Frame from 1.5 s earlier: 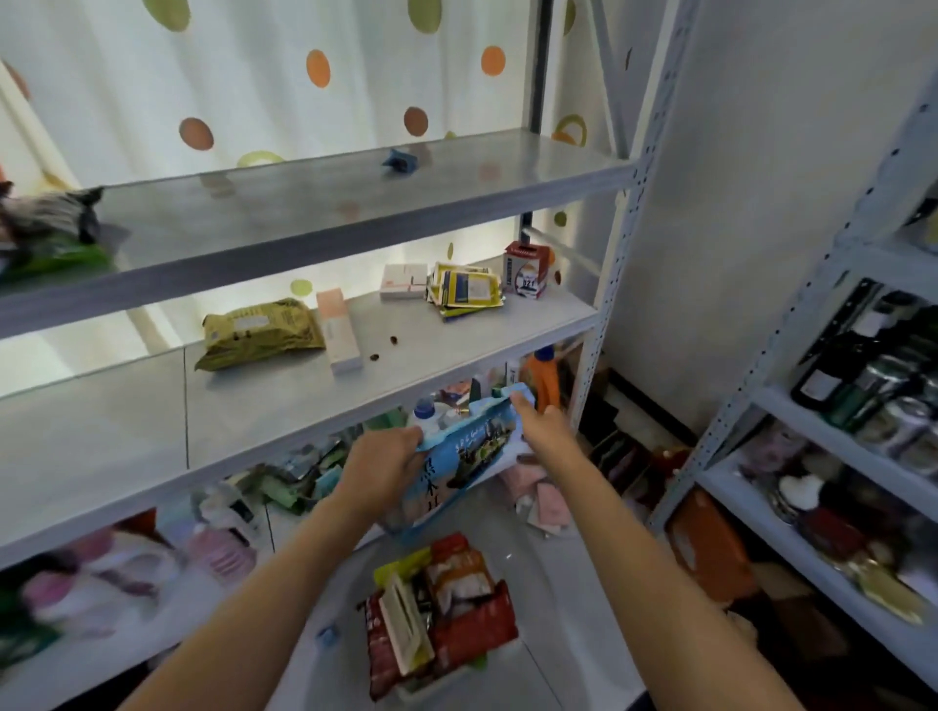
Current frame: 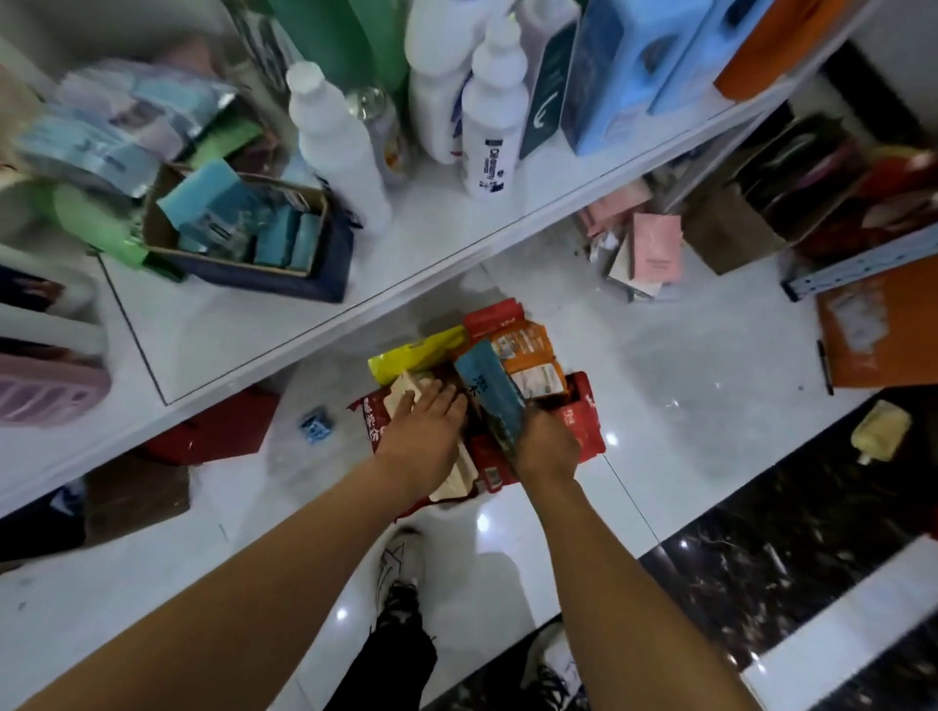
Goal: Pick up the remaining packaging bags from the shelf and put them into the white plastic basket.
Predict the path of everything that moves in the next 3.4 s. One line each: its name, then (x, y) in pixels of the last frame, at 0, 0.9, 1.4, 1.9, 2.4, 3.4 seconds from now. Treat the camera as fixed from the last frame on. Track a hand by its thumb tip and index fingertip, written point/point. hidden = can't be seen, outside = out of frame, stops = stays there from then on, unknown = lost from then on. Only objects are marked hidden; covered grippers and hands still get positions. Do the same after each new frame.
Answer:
blue snack bag: (491, 393) (463, 410) (466, 413) (466, 413) (462, 397) (340, 312)
white plastic basket of snack bags: (476, 410) (476, 410) (476, 410) (476, 410) (460, 403) (345, 318)
left hand: (450, 435)/(462, 385) (461, 499)/(472, 444) (461, 580)/(492, 549) (479, 528)/(502, 503) (466, 497)/(488, 481) (362, 393)/(369, 366)
right hand: (528, 423)/(528, 419) (519, 455)/(515, 443) (542, 553)/(543, 529) (516, 497)/(517, 493) (502, 476)/(502, 472) (388, 362)/(395, 355)

